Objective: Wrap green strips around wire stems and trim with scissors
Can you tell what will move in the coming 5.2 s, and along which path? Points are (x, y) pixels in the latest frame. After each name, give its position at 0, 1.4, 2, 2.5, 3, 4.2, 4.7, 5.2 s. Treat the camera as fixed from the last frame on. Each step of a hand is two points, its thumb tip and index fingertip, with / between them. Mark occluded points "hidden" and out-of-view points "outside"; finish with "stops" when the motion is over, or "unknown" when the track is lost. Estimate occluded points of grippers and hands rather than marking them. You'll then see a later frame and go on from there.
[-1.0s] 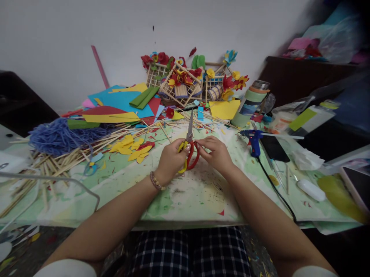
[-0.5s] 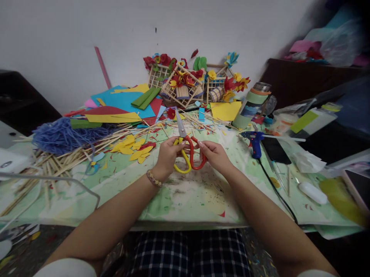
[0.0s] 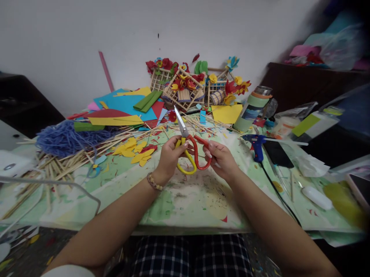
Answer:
scissors with red and yellow handles: (187, 139) (192, 144) (194, 139) (192, 138) (193, 139) stops
left hand: (191, 143)/(188, 140) (191, 138)/(196, 148) (196, 143)/(192, 148) (195, 142)/(192, 148) (190, 141)/(196, 145) (200, 153)/(202, 146) stops
right hand: (208, 142)/(206, 150) (203, 143)/(200, 150) (219, 136)/(202, 147) (212, 138)/(201, 148) (211, 137)/(208, 150) (215, 135)/(212, 146) stops

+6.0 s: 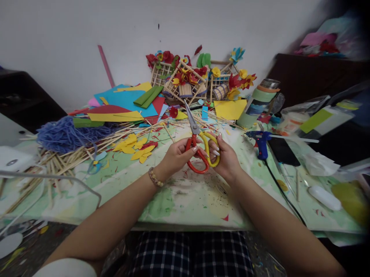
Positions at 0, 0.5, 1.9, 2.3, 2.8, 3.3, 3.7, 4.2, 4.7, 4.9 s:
scissors with red and yellow handles: (197, 136) (197, 136) (194, 140) (194, 142) (193, 142) (191, 142) (192, 144) (193, 142) (181, 136) (182, 135)
left hand: (201, 148)/(201, 144) (202, 149)/(202, 144) (199, 145)/(196, 148) (199, 145)/(196, 149) (196, 144)/(194, 148) (193, 144)/(191, 148) (194, 146)/(192, 151) (195, 144)/(192, 150) (184, 137)/(182, 141) (185, 138)/(184, 143)
right hand: (218, 132)/(211, 135) (217, 132)/(210, 135) (207, 138)/(204, 138) (204, 143)/(203, 144) (210, 137)/(204, 145) (203, 144)/(199, 150) (207, 143)/(210, 152) (223, 128)/(218, 139) (206, 140)/(202, 149) (202, 144)/(202, 154)

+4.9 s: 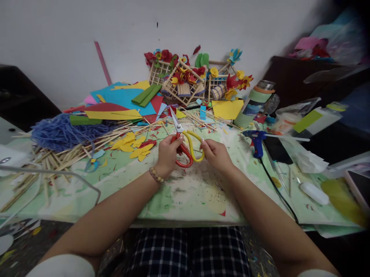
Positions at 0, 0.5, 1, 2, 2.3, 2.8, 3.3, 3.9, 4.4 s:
scissors with red and yellow handles: (181, 134) (181, 134) (182, 134) (178, 135) (177, 134) (178, 138) (178, 136) (177, 129) (173, 127)
left hand: (184, 136)/(183, 142) (184, 136)/(183, 141) (185, 136)/(184, 141) (179, 136)/(180, 139) (179, 135)/(178, 138) (182, 137)/(182, 141) (182, 133)/(182, 141) (183, 134)/(181, 137) (177, 130)/(178, 135)
right hand: (201, 142)/(201, 152) (201, 143)/(201, 152) (206, 138)/(200, 149) (195, 150)/(197, 157) (200, 148)/(196, 158) (196, 153)/(198, 158) (207, 139)/(199, 155) (191, 155)/(198, 164) (193, 161)/(193, 157)

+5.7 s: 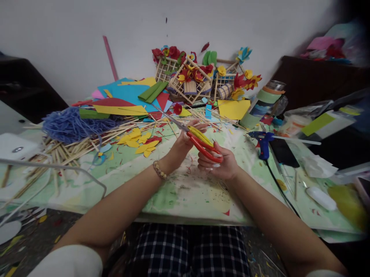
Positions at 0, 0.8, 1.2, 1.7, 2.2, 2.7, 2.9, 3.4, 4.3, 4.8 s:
scissors with red and yellow handles: (190, 133) (192, 138) (193, 139) (194, 140) (193, 138) (184, 130) (186, 132) (192, 136) (192, 136) (194, 138)
right hand: (212, 139)/(218, 157) (200, 161)/(195, 158) (199, 168)/(194, 163) (200, 165)/(195, 165) (200, 164)/(194, 162) (206, 144)/(203, 139) (200, 153)/(193, 149) (198, 155)/(191, 157) (195, 154)/(190, 155) (195, 153)/(192, 157)

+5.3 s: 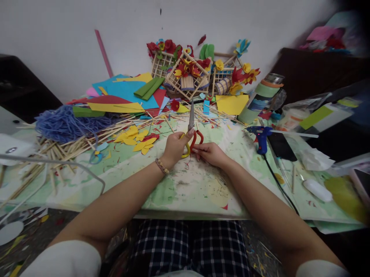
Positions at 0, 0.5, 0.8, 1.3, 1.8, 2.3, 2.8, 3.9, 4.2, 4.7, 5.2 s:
scissors with red and yellow handles: (191, 133) (191, 131) (188, 129) (195, 138) (185, 127) (190, 130) (179, 122) (185, 132) (185, 133) (187, 135) (187, 136)
left hand: (194, 131)/(183, 143) (193, 129)/(182, 143) (190, 126)/(182, 141) (200, 138)/(181, 148) (187, 126)/(182, 141) (192, 129)/(184, 143) (171, 115)/(171, 138) (187, 123)/(182, 139) (184, 124)/(185, 139) (188, 127)/(184, 140) (187, 125)/(179, 140)
right hand: (195, 151)/(188, 149) (200, 151)/(190, 149) (201, 150)/(190, 145) (199, 148)/(190, 145) (201, 150)/(190, 143) (197, 147)/(189, 146) (200, 142)/(196, 143) (191, 159)/(191, 165) (190, 157)/(190, 162) (188, 159)/(189, 161) (188, 163)/(185, 161)

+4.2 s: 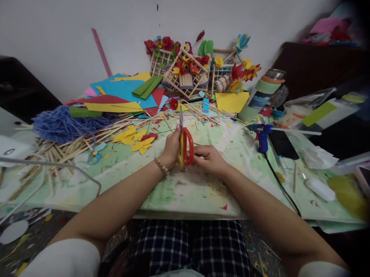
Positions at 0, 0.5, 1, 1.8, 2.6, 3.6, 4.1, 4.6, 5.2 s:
scissors with red and yellow handles: (183, 132) (185, 135) (185, 135) (178, 129) (176, 136) (173, 132) (173, 134) (163, 135) (160, 132)
left hand: (181, 123)/(183, 138) (186, 126)/(182, 140) (184, 124)/(177, 139) (175, 119)/(173, 135) (180, 134)/(180, 139) (180, 128)/(183, 132) (179, 129)/(184, 134) (167, 128)/(167, 136) (164, 122)/(165, 134)
right hand: (188, 156)/(188, 162) (186, 159)/(187, 161) (185, 162)/(183, 161) (184, 162)/(188, 164) (198, 141)/(196, 148) (242, 146)/(243, 149) unknown

